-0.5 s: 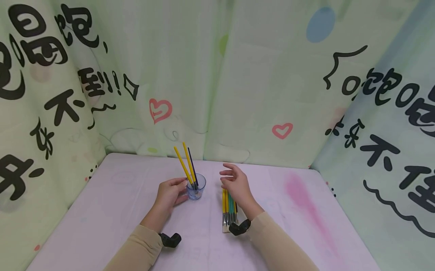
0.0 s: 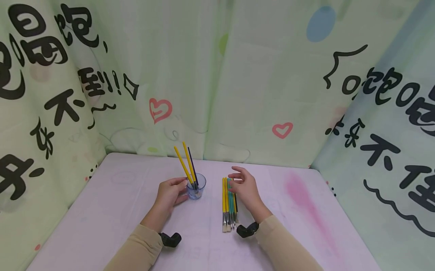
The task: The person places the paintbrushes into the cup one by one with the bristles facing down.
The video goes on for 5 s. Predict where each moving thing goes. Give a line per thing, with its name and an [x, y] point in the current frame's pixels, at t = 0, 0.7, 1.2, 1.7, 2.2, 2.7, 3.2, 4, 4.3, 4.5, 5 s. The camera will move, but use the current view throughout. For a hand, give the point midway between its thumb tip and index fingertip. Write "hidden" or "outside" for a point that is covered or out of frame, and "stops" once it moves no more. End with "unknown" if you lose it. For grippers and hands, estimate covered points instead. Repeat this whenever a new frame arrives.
thin black paintbrush: [236, 201] [236, 201] [236, 201] [236, 201] [237, 201] [237, 202] [238, 202] [238, 197] [238, 191] [236, 187] [231, 174]
right hand: [235, 173] [242, 179] [243, 188] [242, 190] [241, 190] [242, 191] [242, 190] [243, 187] [243, 179] [241, 175] [237, 164]

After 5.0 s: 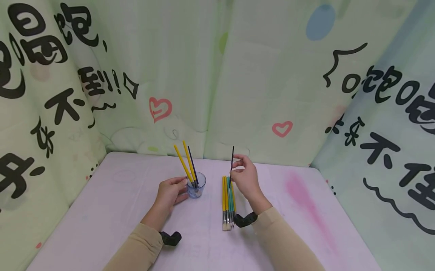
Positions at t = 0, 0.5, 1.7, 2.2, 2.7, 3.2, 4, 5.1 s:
thin black paintbrush: [231, 172] [222, 163] [204, 164] [201, 169] [197, 169] stops
right hand: [237, 163] [230, 154] [211, 155] [208, 160] [207, 163] [217, 164] [229, 170] [240, 184]

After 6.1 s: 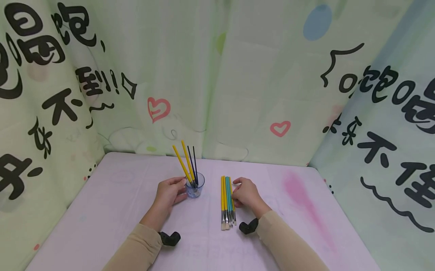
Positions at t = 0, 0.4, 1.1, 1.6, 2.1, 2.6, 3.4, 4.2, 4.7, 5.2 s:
thin yellow paintbrush: [233, 201] [234, 201] [236, 201] [237, 200] [236, 196] [234, 188] [223, 178] [215, 163] [211, 159] [206, 162]
right hand: [237, 188] [238, 190] [239, 190] [240, 188] [241, 184] [239, 176] [230, 167] [224, 153] [221, 150] [215, 153]

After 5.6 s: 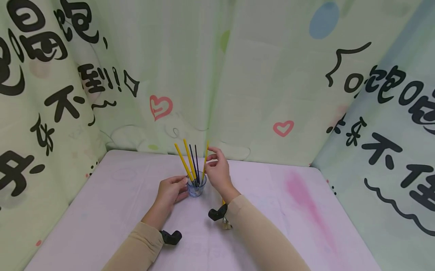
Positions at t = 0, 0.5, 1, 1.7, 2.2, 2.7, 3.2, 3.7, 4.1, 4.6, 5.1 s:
right hand: [213, 156] [211, 159] [217, 162] [228, 169] [234, 173] [238, 180] [239, 185] [240, 188] stops

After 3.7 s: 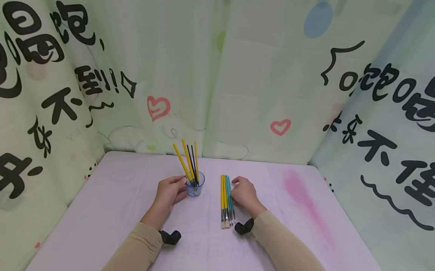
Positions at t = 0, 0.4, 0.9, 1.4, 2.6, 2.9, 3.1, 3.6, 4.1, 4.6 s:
teal paintbrush: [232, 199] [233, 201] [235, 201] [235, 201] [228, 182] [225, 175] [224, 171] [219, 164] [212, 159] [206, 164]
right hand: [238, 187] [238, 189] [239, 190] [240, 188] [235, 168] [234, 163] [232, 160] [228, 153] [223, 149] [214, 154]

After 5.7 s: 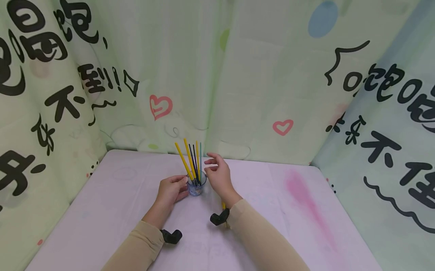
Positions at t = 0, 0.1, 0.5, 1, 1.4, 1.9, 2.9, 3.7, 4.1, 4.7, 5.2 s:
right hand: [213, 159] [214, 160] [219, 164] [225, 166] [230, 169] [236, 174] [238, 187] [238, 191] [238, 191] [239, 190] [240, 184]

